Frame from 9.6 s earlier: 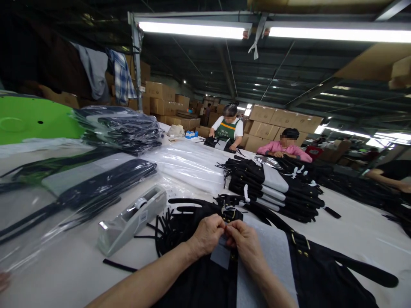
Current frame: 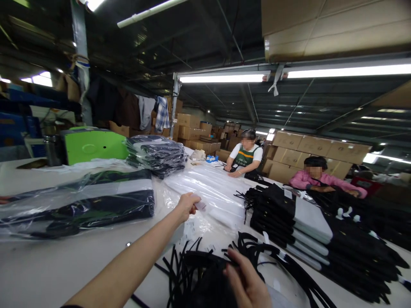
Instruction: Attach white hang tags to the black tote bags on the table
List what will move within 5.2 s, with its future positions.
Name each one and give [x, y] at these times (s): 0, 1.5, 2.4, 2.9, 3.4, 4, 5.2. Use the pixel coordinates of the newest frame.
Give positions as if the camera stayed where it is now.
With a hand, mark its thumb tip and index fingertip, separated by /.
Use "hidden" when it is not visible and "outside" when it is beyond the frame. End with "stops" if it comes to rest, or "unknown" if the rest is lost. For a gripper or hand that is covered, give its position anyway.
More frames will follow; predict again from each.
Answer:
long white hang tag: [200, 205] outside outside outside outside outside outside
left hand: [201, 199]/[199, 198] outside [242, 282]/[255, 277] [239, 275]/[242, 274] [236, 269]/[235, 268] [236, 269]/[237, 268] [247, 290]/[249, 292]

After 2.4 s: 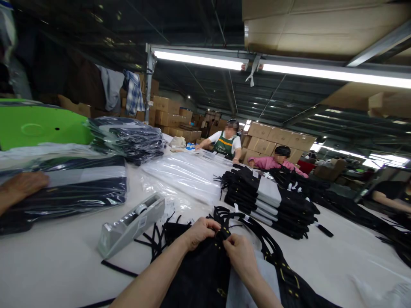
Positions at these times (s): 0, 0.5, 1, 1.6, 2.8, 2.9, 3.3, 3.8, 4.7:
long white hang tag: [247, 269] [250, 307] [261, 307] [239, 292] [224, 281] stops
left hand: [215, 237]/[224, 232] [212, 233]/[215, 232] [210, 229]/[210, 229] [210, 229]/[211, 228] [218, 241]/[219, 242] [218, 242]/[221, 244] [216, 245]/[221, 248] [216, 246]/[220, 249] [215, 248]/[219, 252]
right hand: [227, 241]/[225, 249] [233, 263]/[234, 253] [253, 268]/[240, 255] [232, 298]/[222, 282] [219, 244]/[219, 251] [221, 242]/[221, 250] [223, 244]/[223, 250] [222, 242]/[222, 250] [220, 245]/[219, 253]

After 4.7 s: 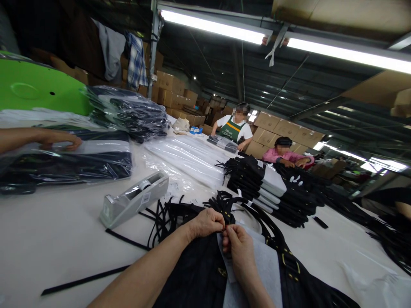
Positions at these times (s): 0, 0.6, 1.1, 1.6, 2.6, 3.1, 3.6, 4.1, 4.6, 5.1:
long white hang tag: [227, 259] [226, 261] [222, 252] [209, 268] stops
small glossy white barcode tag: hidden hidden hidden outside outside outside outside [256, 246] [251, 256] [253, 259]
left hand: [221, 228]/[225, 232] [222, 229]/[224, 232] [220, 211]/[223, 213] [224, 222]/[224, 212] [222, 221]/[219, 208] [225, 225]/[222, 210] [223, 228]/[224, 211] [217, 219]/[225, 209] [220, 219]/[224, 209] [222, 223]/[224, 210]
right hand: [227, 226]/[225, 233] [226, 226]/[225, 232] [227, 267]/[216, 265] outside/[250, 299] outside outside outside [251, 236]/[245, 221] [248, 244]/[246, 233] [251, 247]/[248, 236]

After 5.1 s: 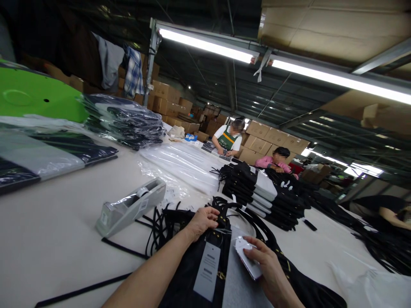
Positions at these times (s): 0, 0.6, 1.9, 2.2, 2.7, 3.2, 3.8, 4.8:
small glossy white barcode tag: [248, 258] [234, 249] hidden hidden hidden [218, 250] [213, 243] [228, 230]
left hand: [218, 227]/[221, 215] [219, 225]/[220, 215] [217, 229]/[221, 214] [217, 228]/[221, 214] [213, 224]/[220, 215] [207, 218]/[216, 211] [210, 215]/[214, 220] [211, 211]/[210, 216]
right hand: [246, 249]/[243, 239] [225, 232]/[222, 235] [227, 228]/[227, 233] [222, 225]/[224, 230] [220, 223]/[223, 229] [223, 226]/[220, 223] [224, 227]/[221, 222] [232, 231]/[227, 233]

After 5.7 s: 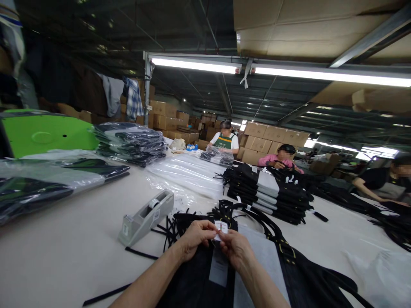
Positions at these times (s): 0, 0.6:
left hand: [218, 234]/[219, 233] [216, 228]/[219, 222]
right hand: [219, 232]/[222, 231] [217, 219]/[216, 228]

